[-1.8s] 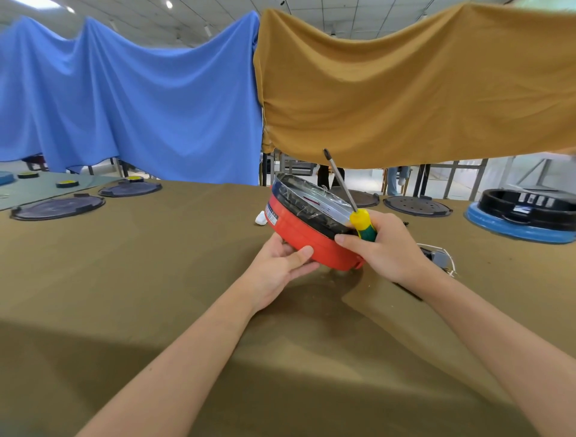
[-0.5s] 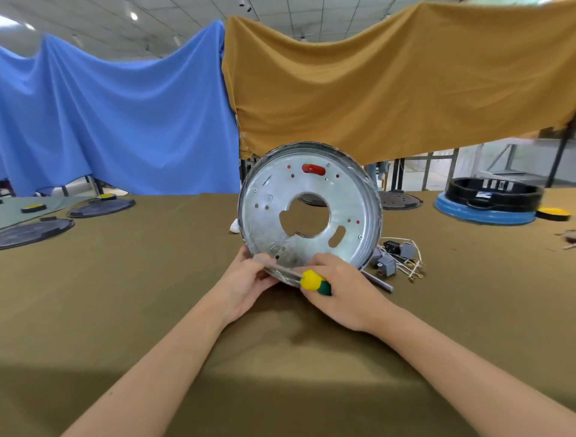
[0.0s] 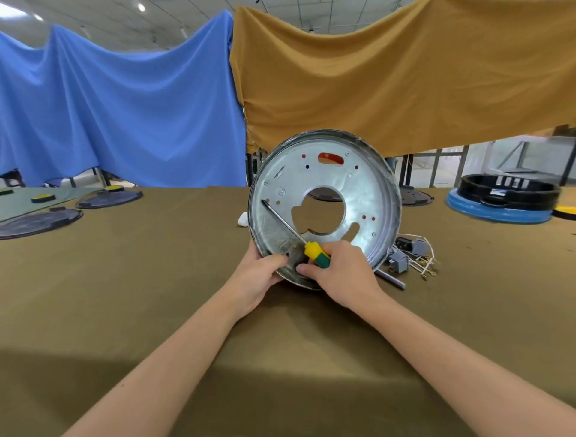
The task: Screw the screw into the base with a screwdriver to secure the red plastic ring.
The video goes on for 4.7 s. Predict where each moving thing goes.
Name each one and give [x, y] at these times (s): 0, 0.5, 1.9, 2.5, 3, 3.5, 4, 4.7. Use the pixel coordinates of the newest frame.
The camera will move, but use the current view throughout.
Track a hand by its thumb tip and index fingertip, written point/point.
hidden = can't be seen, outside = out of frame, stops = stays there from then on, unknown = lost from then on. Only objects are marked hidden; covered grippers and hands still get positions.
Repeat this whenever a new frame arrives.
round metal base with red plastic ring: [324, 209] [316, 204] [280, 192] [290, 196] [286, 196] [275, 196] [274, 197] [265, 197]
green and yellow screwdriver: [313, 250] [329, 235] [325, 273] [325, 273] [323, 273] [319, 271] [322, 258] [320, 253]
left hand: [287, 261]/[284, 232] [282, 253]/[273, 230] [256, 242]/[236, 225] [264, 236]/[240, 215] [259, 239]/[238, 218] [253, 236]/[232, 224] [255, 238]/[234, 228] [256, 238]/[235, 234]
right hand: [297, 263]/[313, 268] [315, 242]/[324, 248] [330, 279]/[320, 258] [329, 279]/[320, 259] [337, 291]/[330, 272] [333, 286]/[333, 273] [346, 268]/[351, 256] [349, 256]/[356, 247]

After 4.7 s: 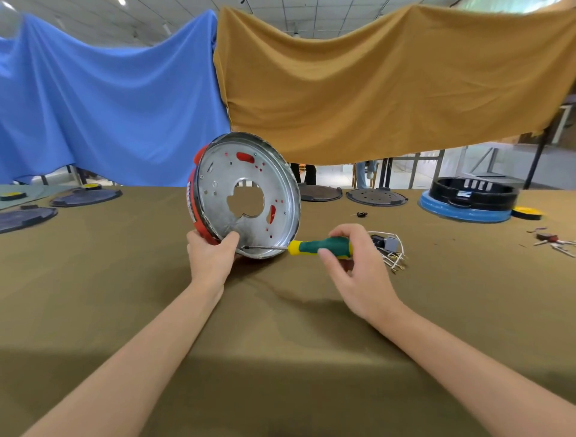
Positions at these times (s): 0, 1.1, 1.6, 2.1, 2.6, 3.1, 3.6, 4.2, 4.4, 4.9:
round metal base with red plastic ring: [245, 196] [248, 196] [249, 196] [246, 196] [250, 195] [251, 195] [259, 196] [257, 196] [257, 196] [262, 196]
left hand: [236, 235]/[215, 231] [239, 234]/[218, 228] [239, 233]/[216, 228] [240, 232]/[217, 228] [240, 233]/[219, 228] [239, 235]/[219, 228] [241, 238]/[223, 225] [241, 238]/[222, 227] [241, 237]/[222, 225] [241, 238]/[222, 222]
right hand: [323, 251]/[329, 242] [319, 251]/[328, 244] [321, 257]/[324, 246] [322, 258]/[327, 245] [324, 257]/[329, 243] [319, 251]/[326, 251] [325, 244]/[334, 256] [320, 250]/[331, 259] [315, 255]/[324, 257] [317, 256]/[326, 258]

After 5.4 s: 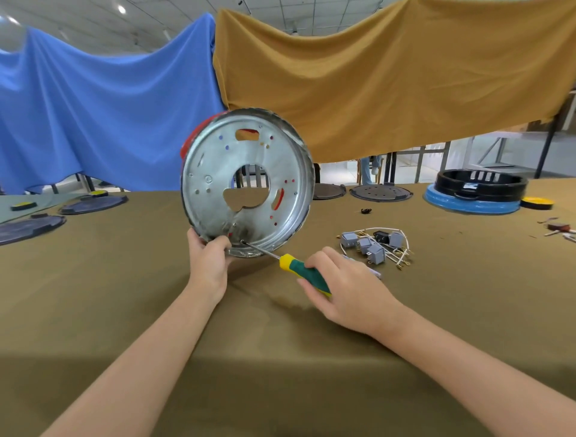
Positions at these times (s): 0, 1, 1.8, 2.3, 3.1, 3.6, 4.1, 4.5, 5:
round metal base with red plastic ring: [248, 183] [249, 187] [248, 172] [244, 168] [245, 165] [255, 175] [239, 168] [273, 176] [268, 178]
green and yellow screwdriver: [287, 262] [297, 258] [292, 254] [291, 252] [293, 249] [299, 252] [344, 201] [346, 220] [338, 222]
left hand: [228, 249]/[218, 222] [239, 244]/[216, 225] [235, 241]/[215, 219] [234, 238]/[214, 215] [239, 237]/[229, 218] [241, 241]/[225, 213] [249, 238]/[238, 219] [276, 245]/[271, 226] [272, 243]/[267, 231]
right hand: [301, 279]/[311, 269] [304, 258]/[317, 261] [302, 271]/[298, 267] [304, 268]/[302, 262] [301, 271]/[310, 261] [306, 265]/[309, 268] [316, 221]/[334, 237] [305, 238]/[319, 225] [294, 242]/[303, 227]

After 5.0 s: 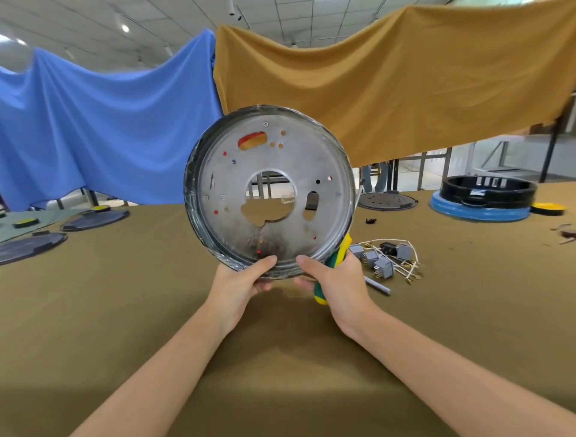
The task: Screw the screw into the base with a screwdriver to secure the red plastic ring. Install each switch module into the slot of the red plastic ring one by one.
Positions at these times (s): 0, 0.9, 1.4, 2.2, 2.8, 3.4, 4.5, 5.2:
round metal base with red plastic ring: [270, 192] [250, 192] [276, 196] [237, 211] [290, 221] [291, 228] [273, 267] [268, 264]
green and yellow screwdriver: [346, 244] [339, 243] [354, 241] [331, 259] [348, 262] stops
gray switch module: [384, 268] [384, 268] [384, 268] [384, 268] [384, 268] [384, 268] [384, 268] [391, 248]
left hand: [275, 260]/[270, 247] [273, 260]/[272, 254] [270, 253]/[271, 249] [225, 255]/[209, 242] [237, 255]/[222, 217] [236, 243]/[234, 210] [229, 247]/[223, 233] [283, 270]/[276, 268]
right hand: [298, 259]/[307, 243] [293, 262]/[301, 247] [317, 258]/[322, 248] [337, 264]/[342, 259] [356, 188]/[339, 194] [355, 203]/[335, 200] [328, 260]/[324, 233] [383, 245]/[388, 242]

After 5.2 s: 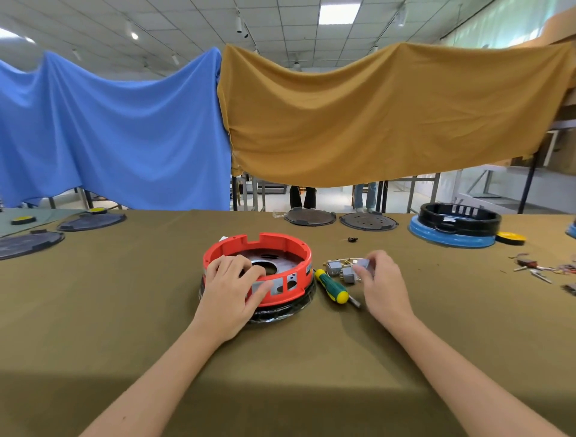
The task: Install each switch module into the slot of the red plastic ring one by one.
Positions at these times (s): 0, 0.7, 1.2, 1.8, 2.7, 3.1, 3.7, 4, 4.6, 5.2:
gray switch module: [362, 266] [290, 273] [283, 281] [276, 277] [287, 281] [279, 284] [278, 288] stops
left hand: [266, 280]/[260, 278] [264, 280]/[261, 275] [279, 287]/[273, 276] [267, 276]/[268, 270] [260, 274]/[261, 273] [271, 280]/[265, 274] [272, 282]/[263, 280] [270, 282]/[261, 283] [267, 279]/[261, 284] [268, 289]/[264, 280]
right hand: [356, 263]/[361, 260] [297, 260]/[286, 272] [287, 263]/[282, 291] [276, 286]/[278, 266] [292, 279]/[289, 267] [282, 286]/[283, 274] [278, 283]/[287, 261] [277, 283]/[284, 268] [281, 277]/[283, 266] [286, 289]/[282, 267]

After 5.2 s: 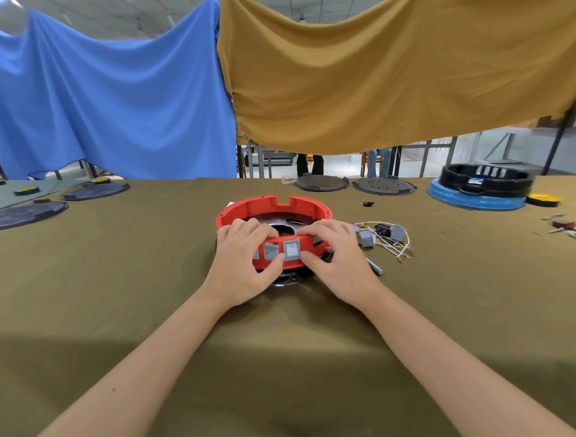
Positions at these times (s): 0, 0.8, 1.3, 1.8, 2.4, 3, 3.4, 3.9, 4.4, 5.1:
gray switch module: [292, 250] [289, 251] [299, 238] stops
gray switch module: [366, 239] [366, 239] [362, 225] [358, 213] [298, 237] [287, 244] stops
left hand: [282, 252]/[277, 242] [281, 240]/[278, 243] [276, 236]/[270, 234] [265, 239]/[273, 235] [272, 241]/[274, 234] [273, 244]/[279, 234] [275, 245]/[281, 234] [284, 247]/[285, 237] [283, 242]/[283, 240] [280, 242]/[281, 237]
right hand: [301, 251]/[296, 229] [296, 238]/[298, 231] [371, 230]/[366, 200] [368, 207]/[354, 215] [300, 230]/[296, 226] [285, 251]/[290, 233] [284, 253]/[286, 238] [287, 245]/[302, 217] [294, 240]/[294, 223] [289, 240]/[296, 225]

